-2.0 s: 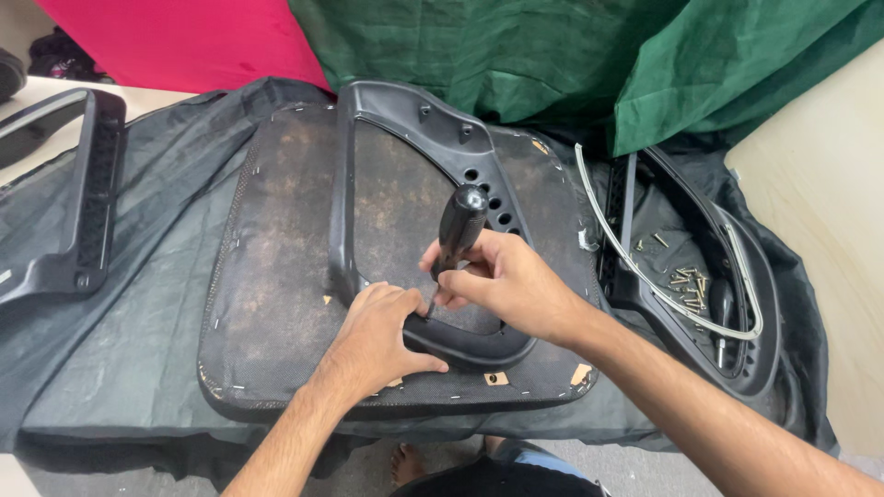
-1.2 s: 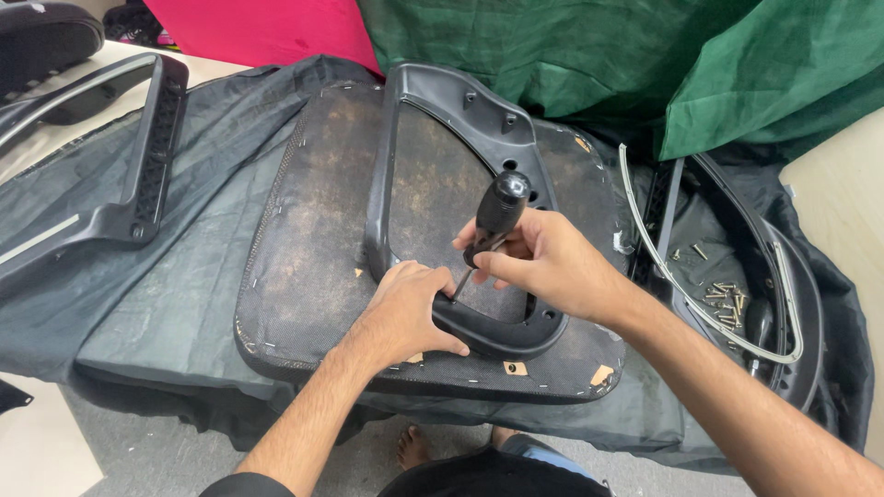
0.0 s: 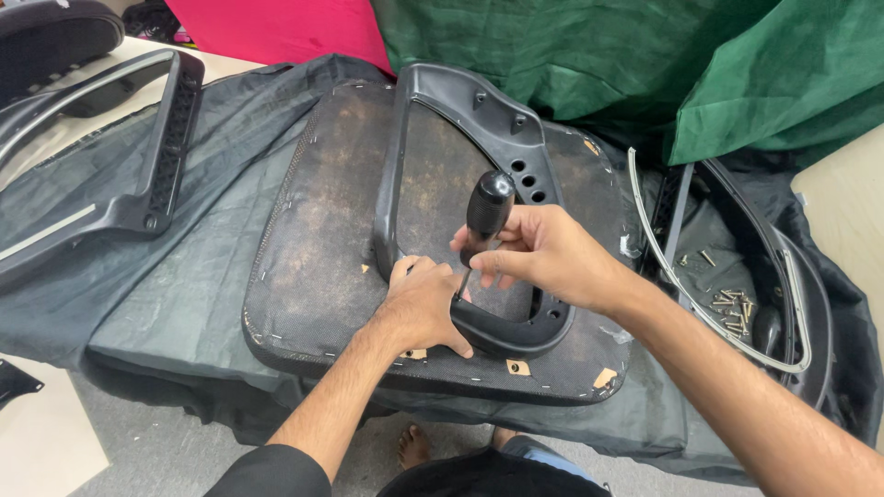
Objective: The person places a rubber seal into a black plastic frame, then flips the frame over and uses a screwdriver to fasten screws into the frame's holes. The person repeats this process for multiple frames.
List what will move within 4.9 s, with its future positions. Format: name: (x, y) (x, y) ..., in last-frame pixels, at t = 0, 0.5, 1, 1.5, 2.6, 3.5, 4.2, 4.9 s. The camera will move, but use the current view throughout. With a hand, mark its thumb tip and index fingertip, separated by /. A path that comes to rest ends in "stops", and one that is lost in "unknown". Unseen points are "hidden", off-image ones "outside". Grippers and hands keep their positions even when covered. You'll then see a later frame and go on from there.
black-handled screwdriver: (478, 239) (489, 238) (497, 240) (477, 236) (489, 230) (494, 233) (475, 245) (490, 242)
right hand: (475, 264)/(462, 245) (483, 261)/(464, 248) (474, 264)/(490, 250) (466, 262)/(472, 242) (479, 253)/(466, 226) (486, 263)/(465, 248) (474, 269)/(450, 251) (472, 267)/(464, 250)

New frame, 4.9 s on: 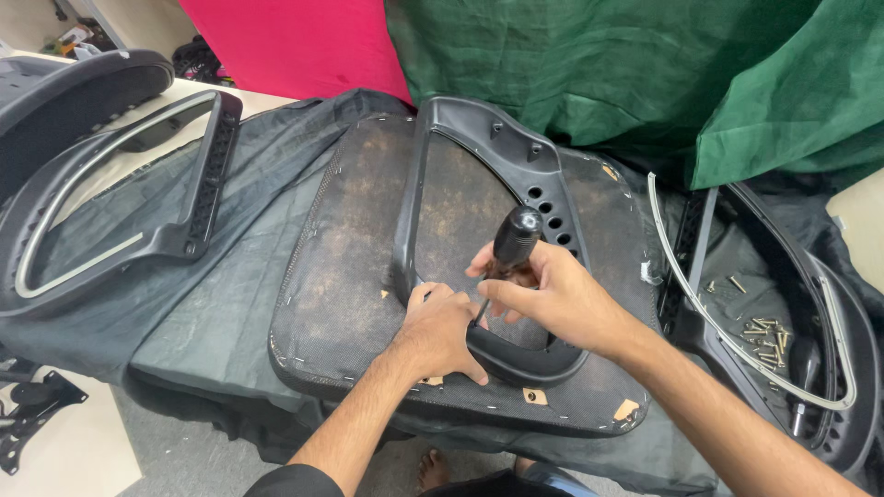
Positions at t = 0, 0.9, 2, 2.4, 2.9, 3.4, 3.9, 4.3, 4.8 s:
black-handled screwdriver: (500, 268) (480, 281) (478, 259) (482, 257) (691, 277) (759, 336) (760, 318) (762, 307) (762, 307)
left hand: (482, 389)/(477, 335) (481, 388)/(472, 325) (479, 384)/(469, 330) (483, 386)/(476, 333) (530, 337)/(514, 308) (588, 306)/(534, 272) (564, 290)/(551, 299) (556, 292)/(550, 305) (553, 291)/(551, 308)
right hand: (483, 292)/(475, 275) (483, 304)/(464, 287) (471, 286)/(464, 270) (469, 287)/(474, 268) (664, 273)/(667, 284) (732, 320)/(743, 341) (747, 334)/(749, 314) (720, 342)/(721, 338) (729, 339)/(729, 339)

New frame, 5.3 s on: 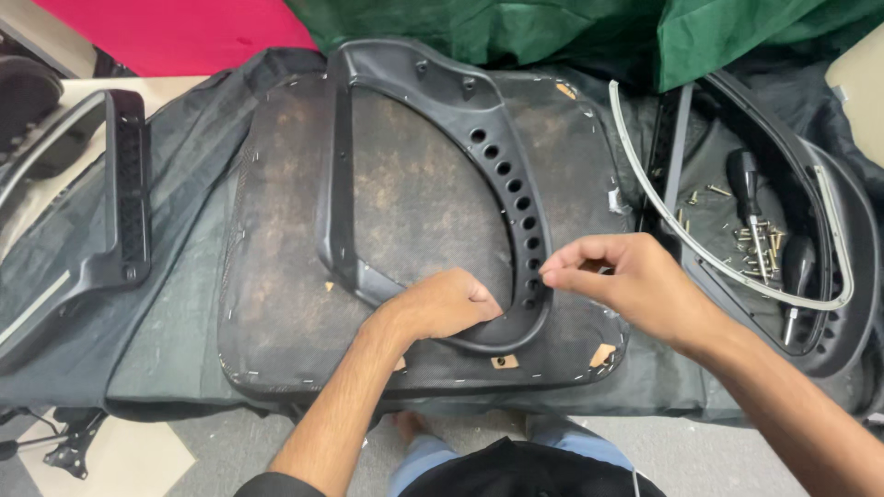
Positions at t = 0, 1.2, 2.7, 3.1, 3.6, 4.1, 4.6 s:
black plastic armrest frame: (470, 150) (456, 158) (460, 164) (458, 165) (458, 165) (453, 165) (450, 173)
black-handled screwdriver: (751, 214) (751, 214) (751, 214) (751, 214) (751, 214) (751, 214) (728, 237)
small metal screw: (541, 272) (504, 284) (493, 235) (491, 239) (492, 243) hidden hidden
left hand: (490, 313)/(494, 314) (483, 322)/(487, 326) (485, 237)/(493, 244) (485, 235)/(494, 246) (486, 238)/(495, 247) (497, 248)/(489, 249) (487, 257)/(484, 253)
right hand: (560, 281)/(554, 281) (512, 290)/(509, 289) (502, 235)/(515, 235) (496, 244)/(512, 192) (495, 244)/(513, 189) (703, 207)/(715, 194) (718, 234)/(733, 221)

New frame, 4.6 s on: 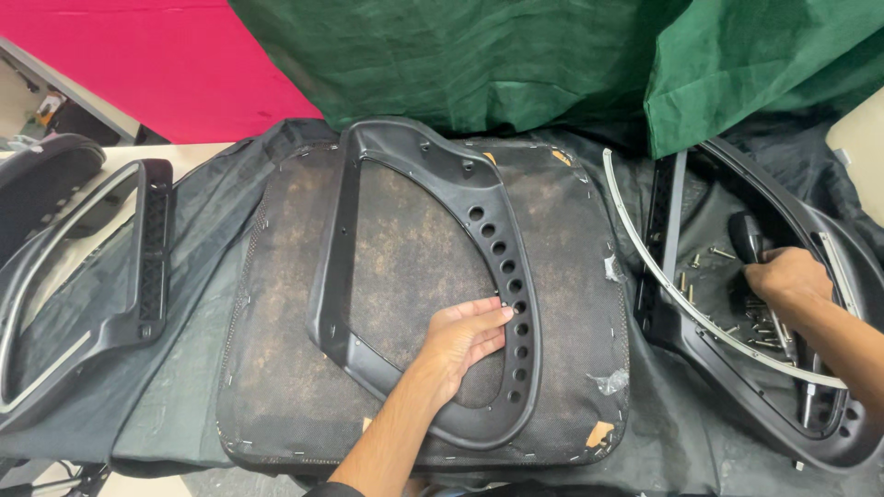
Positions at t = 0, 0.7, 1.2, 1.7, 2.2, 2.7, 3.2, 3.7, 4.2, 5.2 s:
black-handled screwdriver: (762, 276) (533, 255) (436, 274) (446, 265) (440, 265) (450, 259) (432, 272) (431, 271) (431, 264) (461, 257)
left hand: (507, 312)/(504, 304) (509, 297)/(517, 296) (506, 292)/(513, 293) (505, 294)/(515, 295) (504, 296)/(514, 296) (504, 296)/(515, 297) (511, 307)/(513, 296) stops
right hand: (751, 271)/(765, 257) (594, 218)/(591, 193) (528, 242)/(527, 204) (523, 242)/(522, 208) (522, 247)/(519, 217) (509, 252)/(512, 231) (492, 266)/(507, 243) (504, 259)/(496, 238) (506, 264)/(491, 245) (509, 271)/(505, 247)

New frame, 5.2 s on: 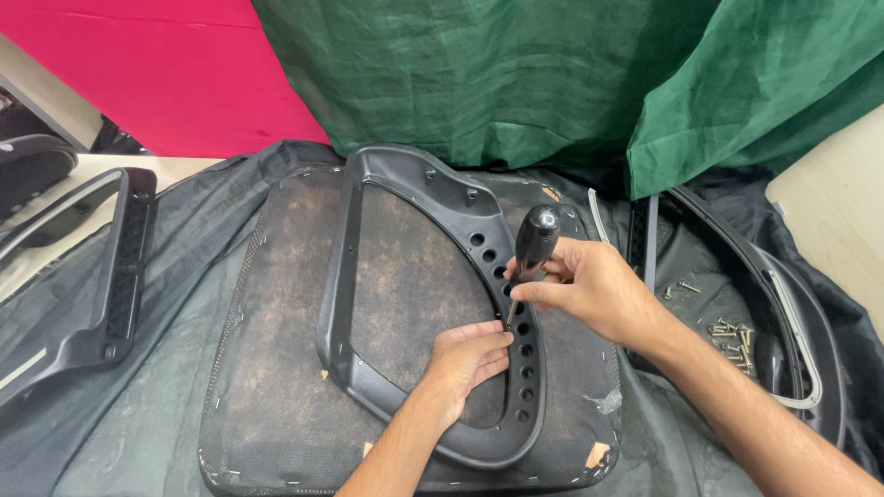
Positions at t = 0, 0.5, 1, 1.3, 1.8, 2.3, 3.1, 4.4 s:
black-handled screwdriver: (526, 268) (514, 273) (505, 272) (517, 260) (517, 263) (515, 268) (534, 267) (516, 265)
right hand: (518, 294)/(513, 272) (516, 293)/(494, 275) (493, 292)/(505, 276) (516, 281)/(494, 263) (504, 287)/(503, 267) (514, 289)/(503, 271) (529, 287)/(518, 270) (507, 290)/(516, 271)

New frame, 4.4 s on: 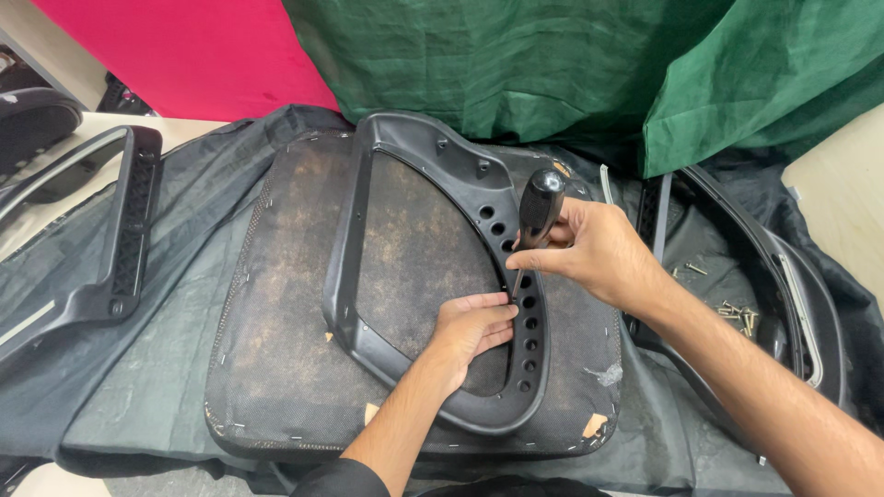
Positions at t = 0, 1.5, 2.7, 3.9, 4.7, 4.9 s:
black plastic armrest frame: (478, 225) (480, 230) (514, 302) (502, 298) (504, 287) (505, 285)
black-handled screwdriver: (529, 236) (625, 222) (581, 325) (559, 335) stops
left hand: (511, 309)/(509, 299) (569, 335)/(519, 301) (473, 366)/(474, 294) (492, 302)/(492, 301) (497, 293)/(497, 295) (496, 292)/(498, 294)
right hand: (518, 263)/(527, 245) (615, 214)/(610, 210) (589, 315)/(582, 314) (698, 311)/(708, 311) (509, 290)/(513, 286) (509, 290)/(515, 289)

